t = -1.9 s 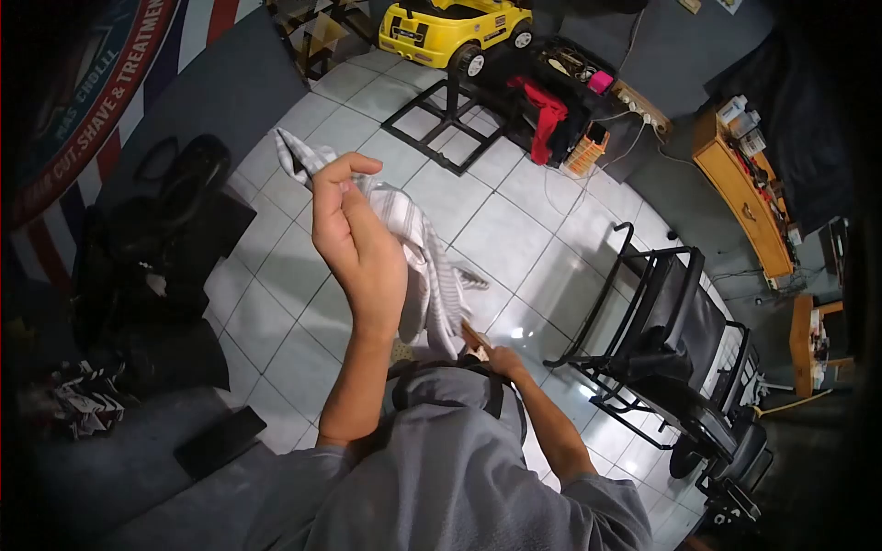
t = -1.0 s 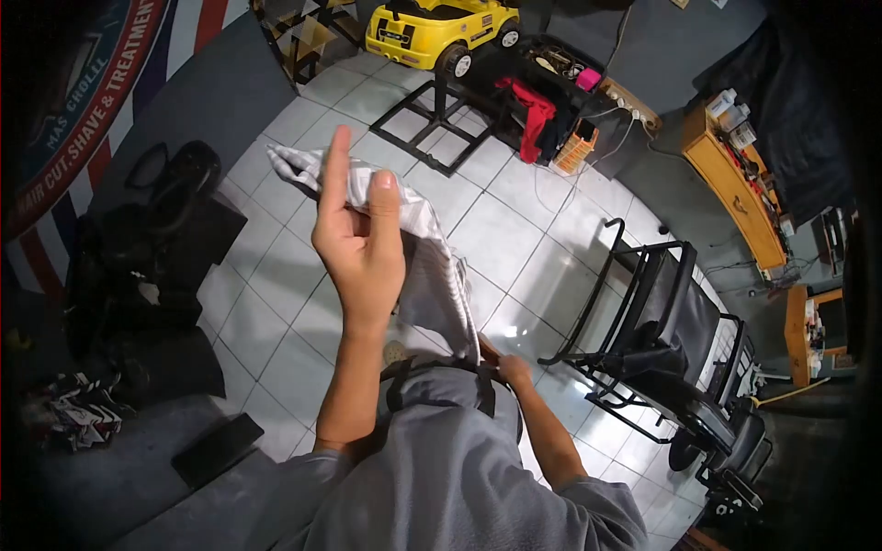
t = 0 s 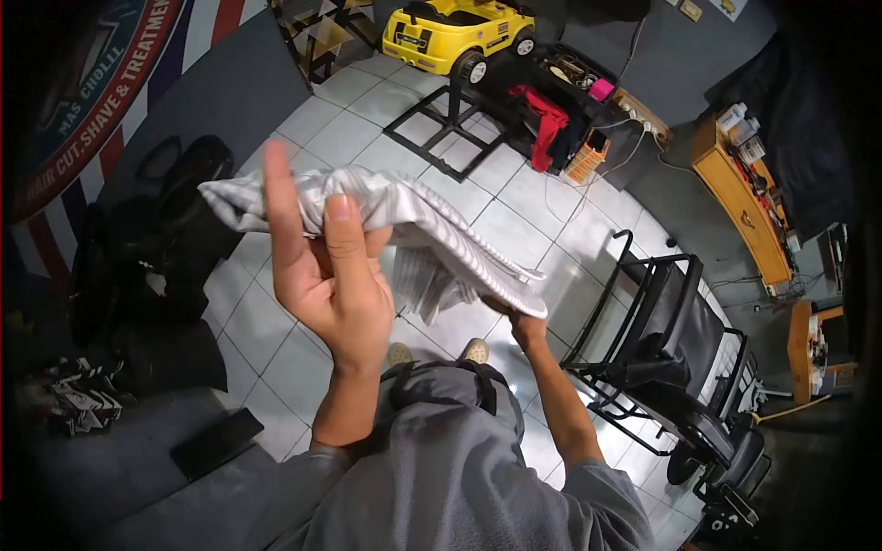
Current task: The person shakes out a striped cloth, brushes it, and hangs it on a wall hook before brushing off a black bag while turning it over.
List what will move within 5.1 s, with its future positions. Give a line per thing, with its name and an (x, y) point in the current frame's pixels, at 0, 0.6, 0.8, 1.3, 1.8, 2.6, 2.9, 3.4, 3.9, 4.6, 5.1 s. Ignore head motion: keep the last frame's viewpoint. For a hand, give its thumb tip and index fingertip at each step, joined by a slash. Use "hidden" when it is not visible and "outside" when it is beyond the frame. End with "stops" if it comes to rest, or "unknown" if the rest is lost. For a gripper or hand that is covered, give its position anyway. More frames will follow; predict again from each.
striped barber cape: (427, 241) (450, 219) (475, 215) (480, 250) (471, 259) (447, 305) (453, 336) (454, 295) (440, 293) (462, 287) (450, 328)
wooden brush: (496, 306) (427, 179) (458, 255) (497, 359) (528, 249) (567, 250) (526, 301) (576, 210) (602, 249) (634, 308) (582, 279)
left hand: (347, 197)/(290, 144) (471, 223)/(412, 185) (447, 206)/(384, 169) (434, 157)/(397, 114) (482, 238)/(483, 206) (372, 279)/(372, 251) (372, 300)/(377, 285) (327, 241)/(337, 220) (342, 355)/(350, 353) (362, 300)/(354, 272) (340, 295)/(343, 272)
right hand: (512, 312)/(513, 299) (444, 314)/(444, 305) (454, 318)/(453, 313) (506, 375)/(508, 373) (492, 307)/(508, 293) (536, 319)/(550, 318) (539, 378)/(552, 360) (596, 276)/(597, 256) (539, 384)/(533, 379) (593, 332)/(599, 317) (567, 332)/(566, 325)

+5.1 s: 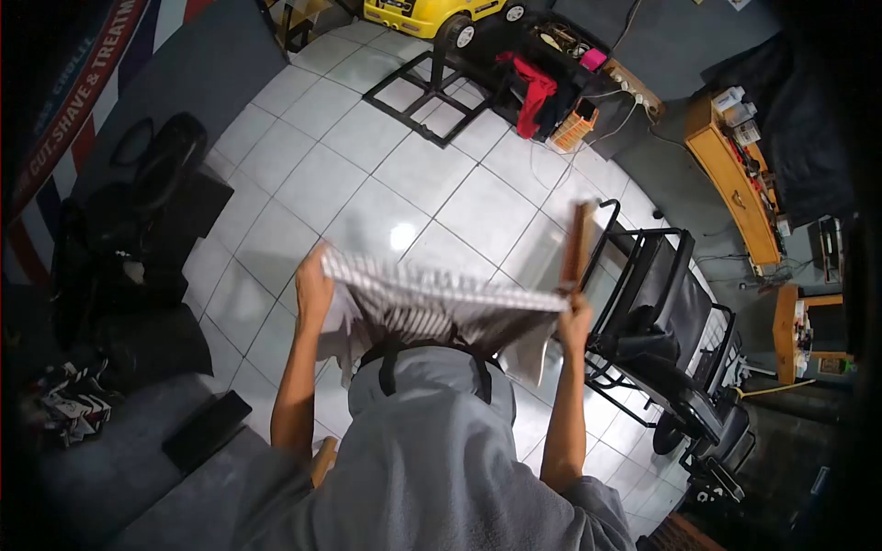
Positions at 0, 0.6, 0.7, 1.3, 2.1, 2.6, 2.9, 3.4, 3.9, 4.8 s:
striped barber cape: (441, 303) (426, 283) (427, 295) (435, 301) (449, 258) (438, 267) (459, 284) (506, 328) (474, 308) (494, 293)
wooden brush: (577, 251) (480, 337) (488, 316) (611, 235) (562, 234) (527, 218) (636, 230) (698, 250) (516, 284) (685, 287)
left hand: (323, 272)/(325, 247) (340, 360)/(337, 355) (335, 349)/(333, 343) (390, 266)/(405, 269) (464, 309)/(488, 274) (390, 227)/(381, 192) (419, 251)/(385, 201) (458, 350)/(468, 333) (483, 316)/(502, 293) (423, 230)/(440, 216)
right hand: (562, 305)/(561, 298) (514, 367)/(512, 360) (517, 362)/(511, 351) (524, 324)/(513, 310) (487, 307)/(526, 279) (528, 287)/(535, 278) (569, 323)/(583, 312) (643, 293)/(646, 288) (493, 338)/(490, 335) (598, 316)/(598, 301)

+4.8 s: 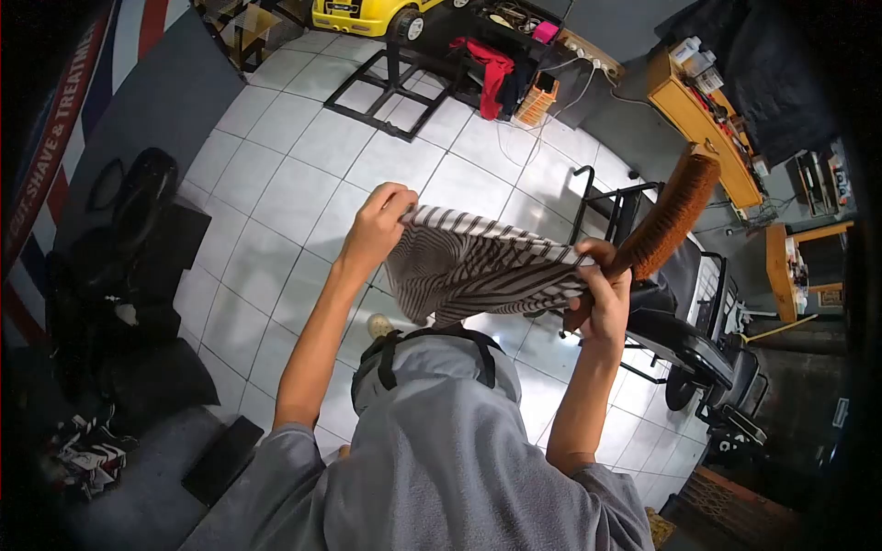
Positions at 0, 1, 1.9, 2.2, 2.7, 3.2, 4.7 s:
striped barber cape: (475, 262) (438, 268) (487, 262) (489, 252) (482, 250) (478, 264) (431, 339)
wooden brush: (664, 223) (474, 251) (647, 202) (617, 190) (583, 200) (593, 215) (511, 344)
left hand: (397, 214)/(411, 196) (433, 196)/(445, 214) (384, 232)/(381, 208) (378, 211)/(370, 200) (357, 203)/(365, 196) (376, 246)/(373, 242) (372, 417)/(366, 392)
right hand: (583, 266)/(580, 252) (474, 304)/(471, 298) (610, 244)/(606, 234) (619, 239)/(617, 222) (594, 248)/(595, 229) (591, 264)/(593, 246) (532, 374)/(528, 364)

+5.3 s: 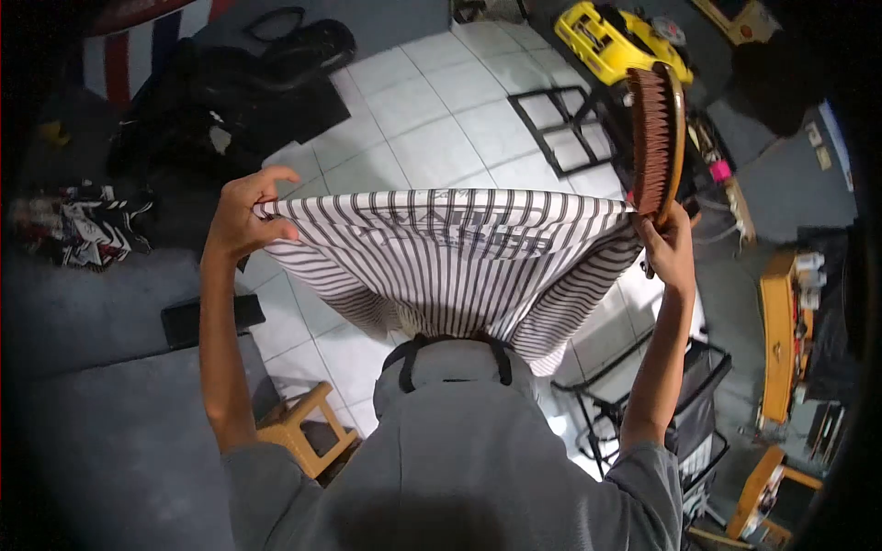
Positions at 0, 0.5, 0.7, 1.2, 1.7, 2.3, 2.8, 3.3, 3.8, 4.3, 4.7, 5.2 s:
striped barber cape: (452, 262) (246, 204) (194, 157) (161, 32) (116, 57) (90, 116) (72, 177) (41, 227) (41, 225) (39, 224) (48, 220) (61, 210)
wooden brush: (656, 152) (479, 53) (402, 74) (314, 9) (199, 60) (112, 101) hidden hidden hidden hidden hidden hidden
left hand: (303, 233)/(290, 192) (186, 218)/(189, 210) (185, 206)/(186, 201) (172, 133)/(176, 132) (162, 138)/(158, 128) (89, 146)/(88, 130) unknown
right hand: (639, 220)/(636, 206) (466, 126)/(475, 105) (391, 114)/(420, 99) (302, 41)/(300, 40) (205, 63)/(203, 73) (118, 99)/(108, 111) unknown

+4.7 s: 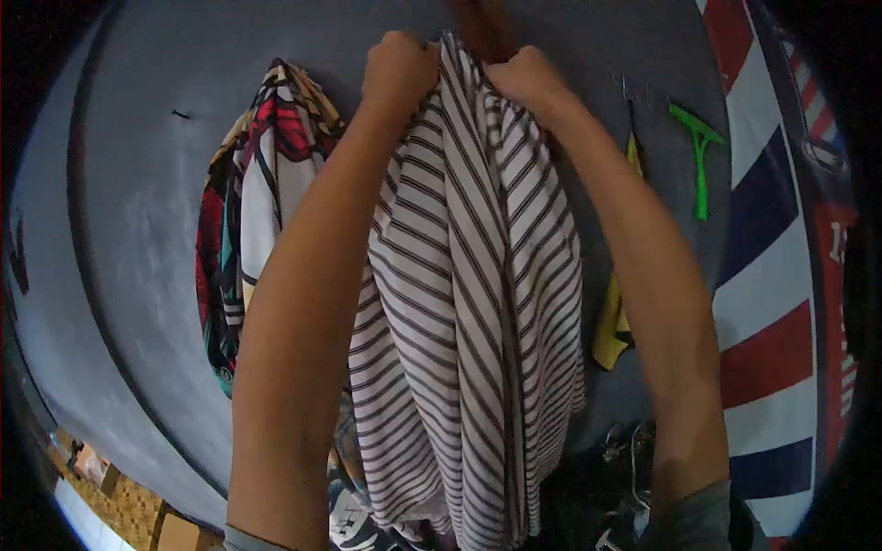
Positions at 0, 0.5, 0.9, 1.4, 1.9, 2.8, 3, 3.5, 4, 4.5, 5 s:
striped barber cape: (466, 303) (469, 357) (495, 434) (496, 390) (487, 439) (399, 539) (399, 539) hidden hidden hidden hidden
wooden brush: (480, 28) (485, 153) (472, 290) (479, 438) (493, 531) outside outside hidden hidden hidden hidden
left hand: (430, 46)/(413, 50) (470, 157)/(437, 140) (497, 349)/(443, 306) (476, 484)/(468, 456) (468, 544)/(473, 536) outside unknown
right hand: (476, 69)/(500, 72) (480, 184)/(480, 145) (497, 321)/(494, 277) (500, 460)/(509, 434) outside/(499, 540) outside outside unknown

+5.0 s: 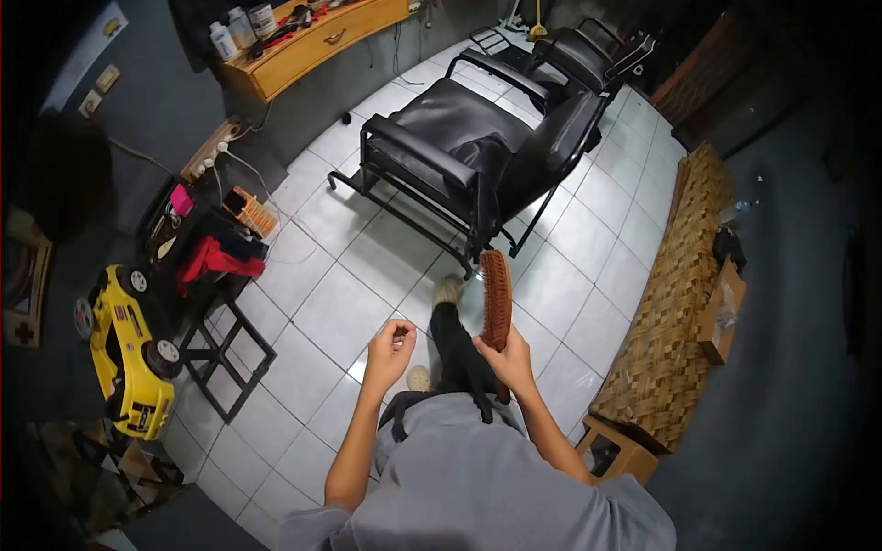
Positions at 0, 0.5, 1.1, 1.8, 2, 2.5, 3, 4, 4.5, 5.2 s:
wooden brush: (496, 306) (483, 162) (499, 122) (482, 185) (444, 230) (543, 288) (585, 372) (595, 503) (670, 465) (601, 490)
black bag with straps: (482, 165) (482, 165) (474, 162) (453, 199) (446, 220) (438, 329) (478, 407) (497, 505) (469, 499) (535, 482)
left hand: (414, 331)/(413, 329) (447, 157)/(440, 143) (482, 132)/(469, 138) (420, 178)/(431, 183) (426, 255)/(433, 239) (466, 368)/(462, 351) (484, 437)/(477, 420) outside/(497, 550) outside outside/(570, 546)
right hand: (478, 337)/(493, 329) (476, 190)/(492, 175) (501, 135)/(502, 128) (451, 225)/(463, 208) (430, 271)/(445, 253) (524, 324)/(528, 320) (577, 411)/(569, 400) (577, 521)/(587, 508) (650, 472)/(650, 472) (593, 515)/(585, 497)

